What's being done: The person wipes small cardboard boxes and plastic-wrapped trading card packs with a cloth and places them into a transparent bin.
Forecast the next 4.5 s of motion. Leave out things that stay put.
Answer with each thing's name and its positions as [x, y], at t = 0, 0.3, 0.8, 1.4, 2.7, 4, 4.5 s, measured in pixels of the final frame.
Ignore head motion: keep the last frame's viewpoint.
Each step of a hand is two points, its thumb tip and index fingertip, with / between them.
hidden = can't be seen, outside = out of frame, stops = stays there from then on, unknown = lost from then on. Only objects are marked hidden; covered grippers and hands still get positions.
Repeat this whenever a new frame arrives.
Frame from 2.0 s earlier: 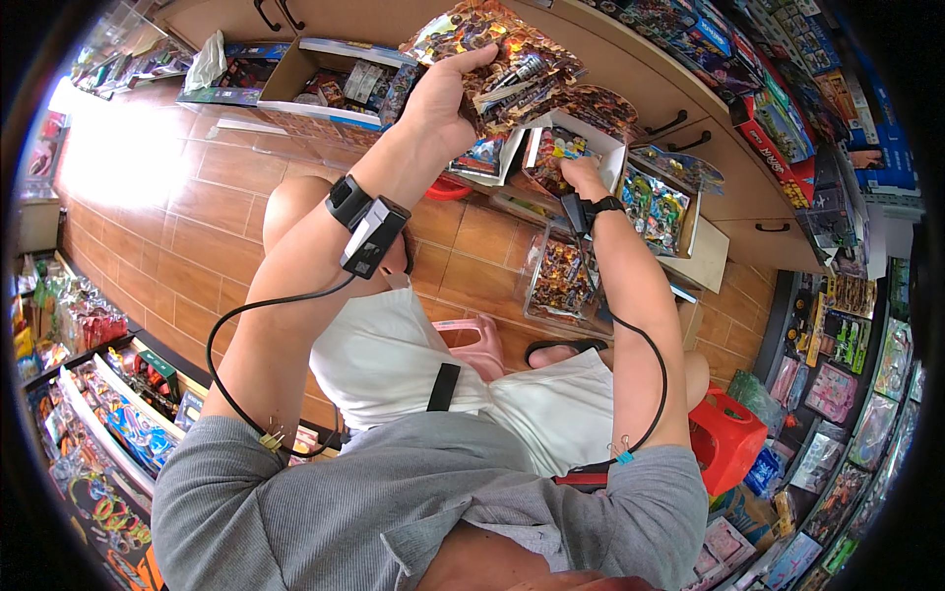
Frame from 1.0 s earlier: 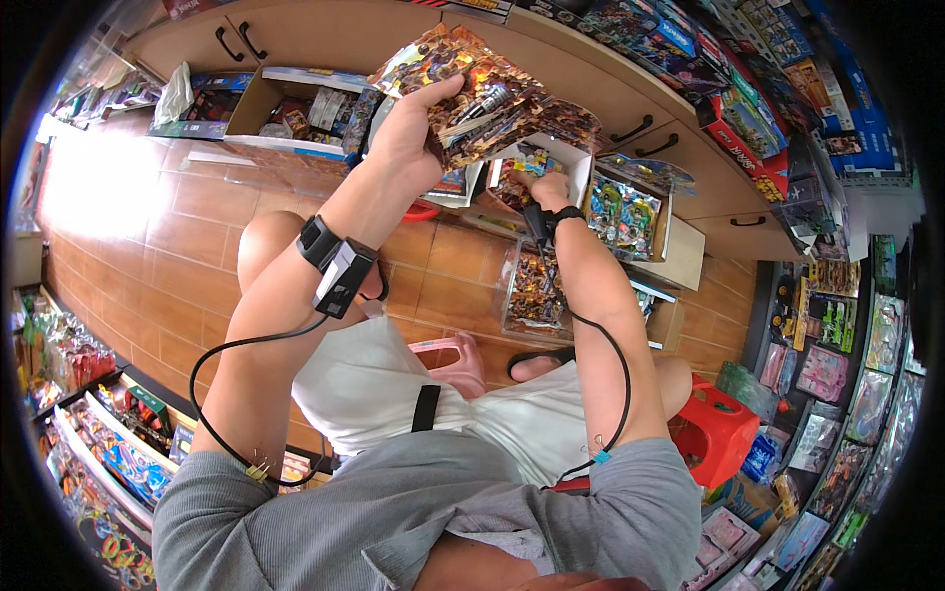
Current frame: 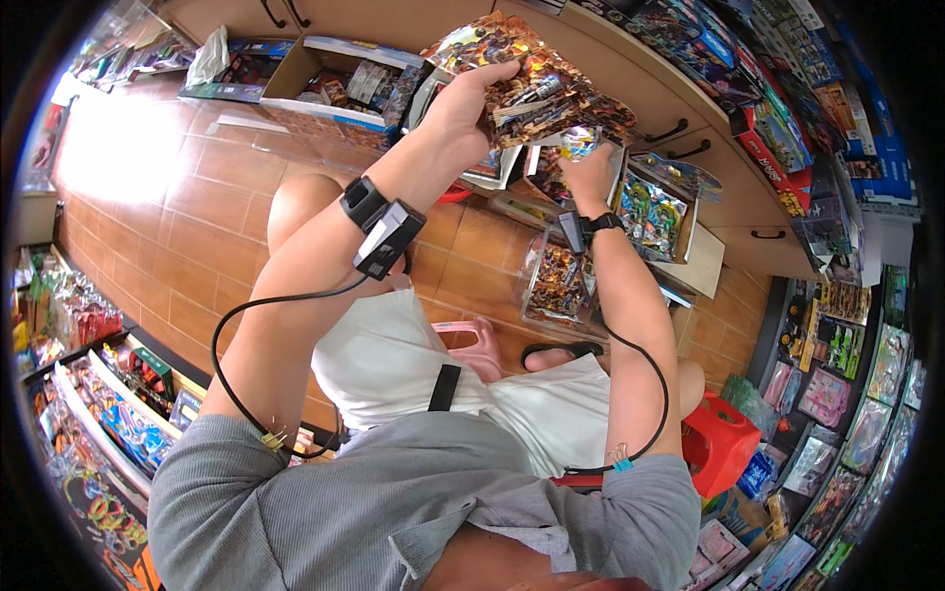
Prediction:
stack of orange-brown foil card packs: [511, 77] [499, 61] [466, 36] [480, 50] [498, 54] [453, 43] [495, 55]
multicolored foil card packs: [564, 157] [583, 147] [541, 108] [486, 141] stops
blue and yellow card pack: hidden hidden [540, 170] [540, 170] [552, 165] [457, 142] hidden
left hand: [517, 63]/[526, 65] [495, 44]/[508, 46] [446, 10]/[463, 11] [458, 18]/[476, 21] [490, 40]/[506, 43] [437, 23]/[451, 20] [488, 36]/[500, 37]
right hand: [562, 158]/[598, 152] [591, 153]/[630, 146] [561, 111]/[605, 109] [567, 116]/[573, 112] [550, 169]/[564, 178] [476, 144]/[489, 138] [447, 149]/[457, 142]

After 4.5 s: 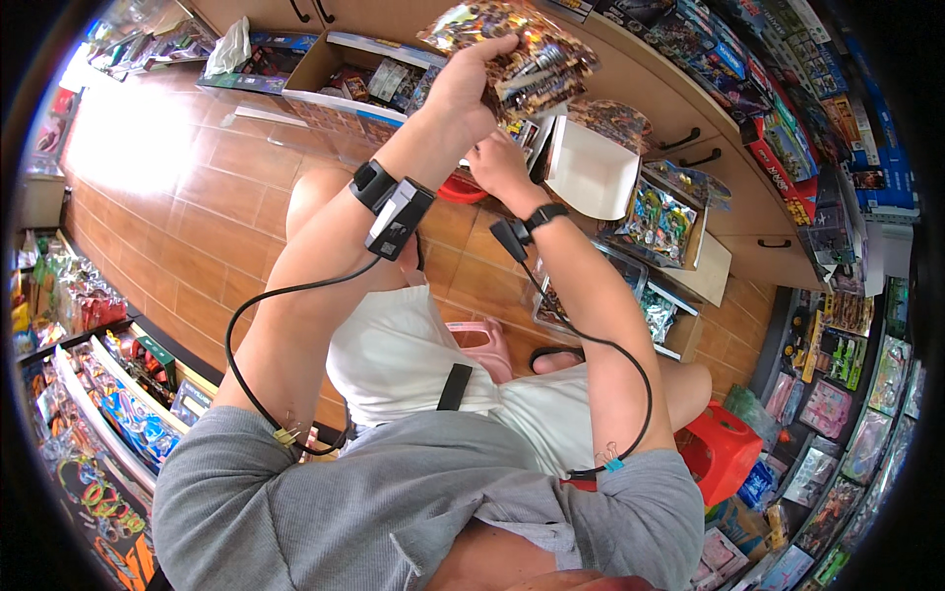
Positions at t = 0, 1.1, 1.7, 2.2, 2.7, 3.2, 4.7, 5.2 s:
stack of orange-brown foil card packs: [517, 56] [563, 194] [547, 176] [514, 99] [526, 97] [543, 108] [567, 181] [567, 181]
small bunch of orange-brown foil card packs: hidden hidden [647, 200] [641, 178] [565, 166] [557, 181] hidden hidden
white cloth: hidden [645, 210] [647, 205] [671, 178] [592, 156] [611, 153] [592, 166] [610, 166]
left hand: [511, 37]/[522, 39] [603, 214]/[609, 200] [591, 178]/[592, 173] [525, 88]/[532, 91] [534, 83]/[548, 89] [549, 96]/[557, 99] [582, 126]/[580, 129] [574, 124]/[578, 128]
right hand: [463, 148]/[472, 142] [623, 209]/[628, 199] [625, 197]/[622, 190] [642, 170]/[653, 176] [575, 160]/[594, 168] [606, 152]/[603, 151] [593, 178]/[599, 174] [598, 174]/[600, 176]

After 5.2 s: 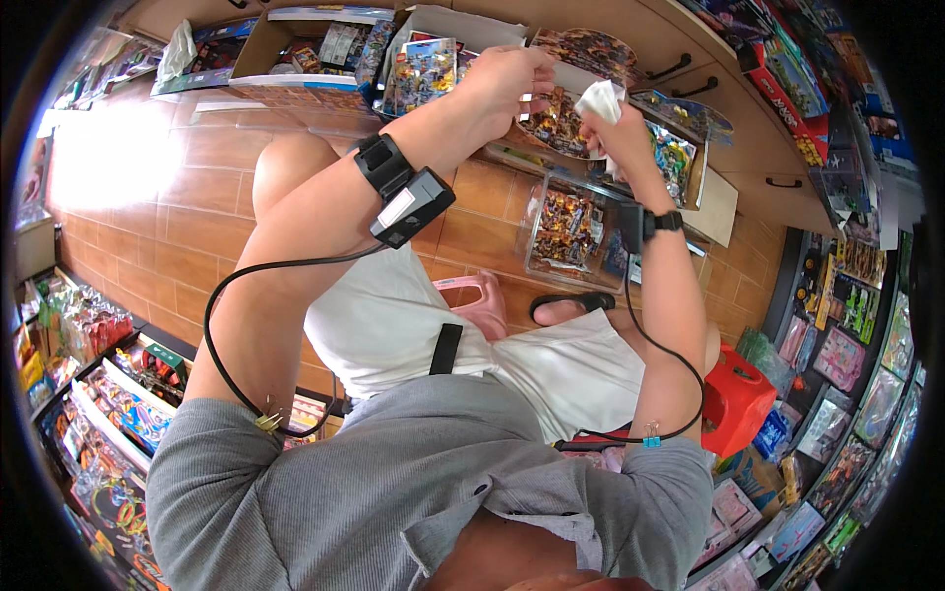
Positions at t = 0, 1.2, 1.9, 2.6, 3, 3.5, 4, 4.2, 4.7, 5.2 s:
white cloth: [600, 103] [549, 242] [652, 206] [602, 175] [578, 185] [630, 169] [566, 201] [559, 210] [634, 170] [610, 197]
orange foil card pack with silver back: hidden [566, 221] [611, 180] [578, 200] [561, 203] [583, 209] [587, 165] [578, 142] [584, 187] [571, 118]
left hand: [548, 59]/[554, 63] [571, 94]/[574, 100] [588, 119]/[597, 131] [577, 146]/[597, 157] [562, 134]/[597, 169] [586, 163]/[600, 166] [563, 133]/[590, 150] [557, 102]/[594, 122] [571, 131]/[592, 135] [537, 66]/[567, 71]
right hand: [586, 113]/[589, 115] [561, 252]/[563, 247] [651, 190]/[637, 185] [604, 192]/[614, 165] [583, 198]/[584, 165] [628, 170]/[621, 165] [578, 213]/[570, 182] [575, 229]/[561, 203] [633, 186]/[637, 167] [624, 179]/[609, 172]

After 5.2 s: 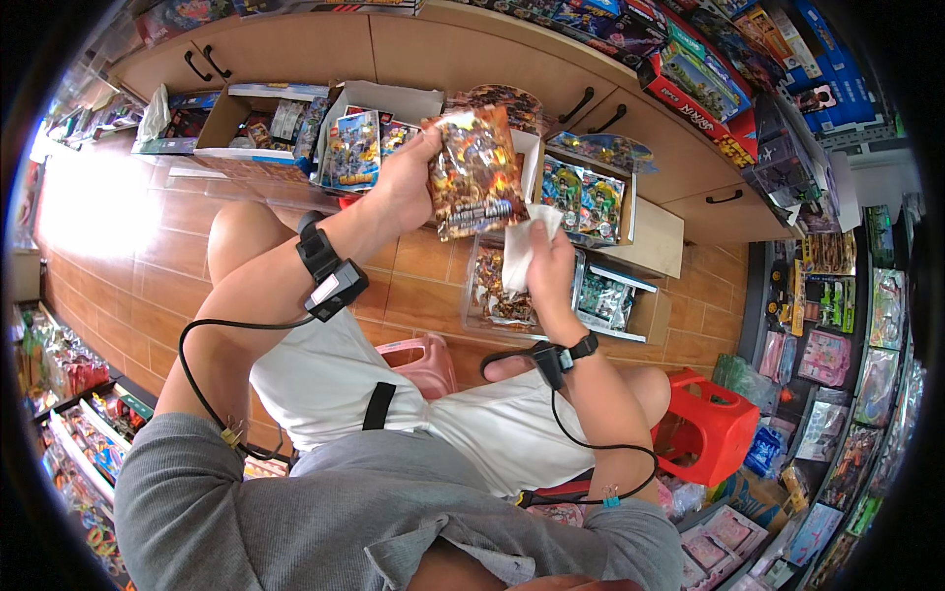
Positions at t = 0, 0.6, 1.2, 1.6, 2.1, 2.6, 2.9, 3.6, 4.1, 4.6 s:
white cloth: [526, 244] [547, 219] [513, 228] [517, 223] [507, 228] [525, 223] [519, 231] [581, 197] [522, 152] [504, 146]
orange foil card pack with silver back: [474, 173] [503, 201] [481, 213] [487, 239] [486, 272] [486, 229] [494, 222] [525, 187] [479, 156] [473, 173]
left hand: [436, 129]/[468, 129] [493, 193]/[474, 161] [462, 162]/[506, 178] [475, 183]/[514, 207] [484, 199]/[514, 228] [477, 181]/[504, 205] [485, 192]/[501, 201] [482, 200]/[481, 216] [483, 312]/[474, 302] [468, 323]/[464, 307]
right hand: [536, 224]/[523, 220] [517, 229]/[527, 216] [528, 246]/[517, 213] [528, 236]/[526, 210] [517, 241]/[508, 213] [512, 233]/[518, 219] [505, 246]/[516, 222] [556, 196]/[563, 192] [498, 160]/[510, 161] [501, 161]/[513, 154]

